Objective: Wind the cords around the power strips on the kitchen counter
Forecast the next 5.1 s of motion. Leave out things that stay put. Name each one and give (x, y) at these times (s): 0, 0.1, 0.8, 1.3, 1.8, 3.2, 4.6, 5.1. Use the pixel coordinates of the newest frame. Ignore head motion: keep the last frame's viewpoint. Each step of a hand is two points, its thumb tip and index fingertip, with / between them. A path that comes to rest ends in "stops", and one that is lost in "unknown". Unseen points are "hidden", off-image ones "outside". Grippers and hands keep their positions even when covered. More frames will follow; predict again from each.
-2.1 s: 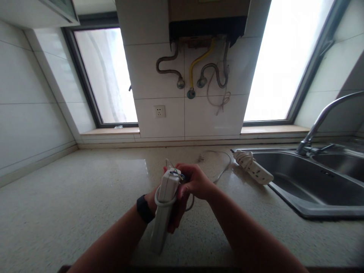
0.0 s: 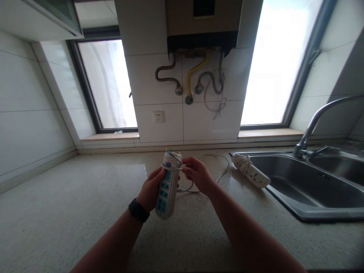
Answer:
white power strip with blue sockets and grey cord: (168, 186) (168, 187) (165, 192) (161, 197) (172, 186) (163, 176) (160, 173) (146, 167)
left hand: (167, 170)/(172, 169) (168, 170)/(173, 169) (158, 165)/(175, 176) (153, 169)/(178, 189) (163, 167)/(182, 175) (167, 169)/(168, 166) (165, 169)/(161, 166) (151, 162)/(148, 161)
right hand: (181, 168)/(181, 164) (181, 168)/(183, 167) (177, 174)/(178, 172) (176, 182)/(174, 162) (177, 171)/(181, 163) (183, 168)/(186, 170) (200, 156)/(204, 159) (211, 151)/(213, 156)

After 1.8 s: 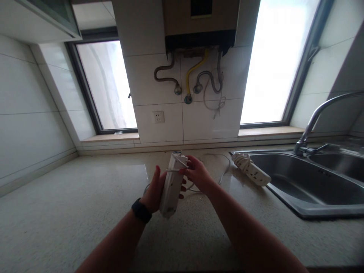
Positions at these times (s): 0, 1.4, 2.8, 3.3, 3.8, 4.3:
white power strip with blue sockets and grey cord: (172, 185) (163, 176) (160, 173) (146, 167) (159, 164) (165, 169)
left hand: (162, 167)/(182, 175) (167, 169)/(168, 166) (164, 169)/(161, 166) (150, 162)/(148, 161) (166, 171)/(158, 155) (162, 177)/(168, 158)
right hand: (177, 171)/(180, 163) (182, 168)/(186, 169) (200, 155)/(203, 158) (210, 150)/(213, 155) (185, 168)/(185, 159) (196, 156)/(195, 156)

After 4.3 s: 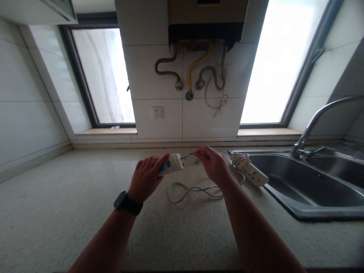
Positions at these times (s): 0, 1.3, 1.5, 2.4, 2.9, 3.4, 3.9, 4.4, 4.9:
white power strip with blue sockets and grey cord: (163, 165) (153, 166) (154, 165) (159, 168) (149, 166) (149, 167) (151, 165) (155, 167) (162, 176)
left hand: (159, 174)/(167, 154) (158, 171)/(156, 150) (162, 172)/(157, 153) (160, 173)/(161, 158) (154, 169)/(159, 157) (155, 169)/(157, 158) (155, 170)/(155, 157) (160, 174)/(158, 160) (166, 184)/(165, 171)
right hand: (196, 154)/(195, 154) (181, 168)/(179, 173) (183, 167)/(181, 175) (181, 168)/(181, 168) (182, 171)/(181, 177) (180, 172)/(180, 168) (183, 166)/(183, 165) (184, 165)/(181, 167) (188, 162)/(185, 162)

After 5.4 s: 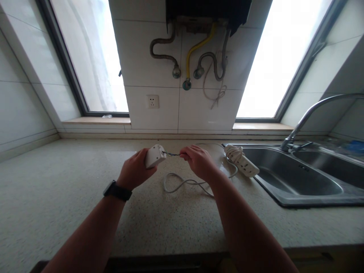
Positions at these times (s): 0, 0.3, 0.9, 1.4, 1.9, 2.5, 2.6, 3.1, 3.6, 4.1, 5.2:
white power strip with blue sockets and grey cord: (149, 158) (147, 157) (145, 157) (144, 158) (145, 160) (145, 160) (146, 160) (147, 161) (149, 164) (150, 162) (147, 172)
left hand: (154, 165)/(151, 154) (151, 163)/(149, 151) (150, 162)/(148, 151) (150, 163)/(149, 151) (152, 167)/(154, 154) (152, 166)/(154, 153) (153, 166)/(154, 153) (154, 168)/(157, 154) (156, 170)/(160, 156) (156, 168)/(159, 154) (157, 179)/(155, 166)
right hand: (181, 155)/(180, 156) (179, 157)/(178, 165) (180, 153)/(179, 157) (178, 159)/(183, 159) (182, 154)/(185, 165) (184, 155)/(188, 160) (183, 156)/(188, 162) (175, 158)/(174, 157) (174, 162)/(172, 159) (176, 157)/(176, 158) (181, 163)/(180, 163)

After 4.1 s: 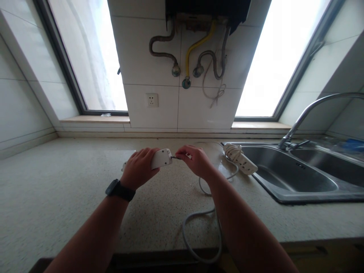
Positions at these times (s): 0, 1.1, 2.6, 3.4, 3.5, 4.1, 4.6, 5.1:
white power strip with blue sockets and grey cord: (150, 160) (147, 171) (135, 177) (148, 161) (150, 154) (146, 160) (137, 158) (146, 169)
left hand: (156, 166)/(159, 152) (157, 177)/(155, 164) (167, 169)/(166, 173) (159, 166)/(154, 159) (160, 160)/(153, 155) (149, 147)/(149, 146) (131, 144)/(136, 143) (144, 150)/(155, 147)
right hand: (176, 155)/(176, 156) (181, 161)/(180, 161) (174, 166)/(173, 169) (175, 155)/(175, 156) (172, 157)/(172, 157) (160, 165)/(161, 175) (158, 168)/(162, 179) (168, 161)/(176, 170)

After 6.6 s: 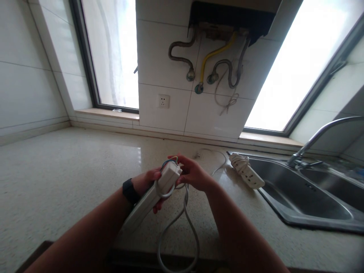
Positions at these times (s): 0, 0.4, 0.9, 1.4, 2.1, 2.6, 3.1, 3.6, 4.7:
white power strip with blue sockets and grey cord: (154, 194) (155, 201) (167, 170) (171, 162) (165, 176) (166, 190) (167, 188) (170, 171) (166, 169)
left hand: (159, 174)/(173, 186) (163, 174)/(178, 197) (163, 151)/(168, 148) (177, 168)/(167, 146) (173, 170)/(172, 162) (170, 171)/(182, 179) (161, 160)/(183, 175) (178, 160)/(177, 156) (171, 155)/(171, 154)
right hand: (175, 185)/(168, 161) (176, 196)/(164, 179) (178, 167)/(178, 163) (175, 162)/(175, 158) (185, 168)/(187, 167) (184, 183)/(171, 164) (180, 170)/(174, 168) (178, 157)/(177, 156) (180, 157)/(175, 147)

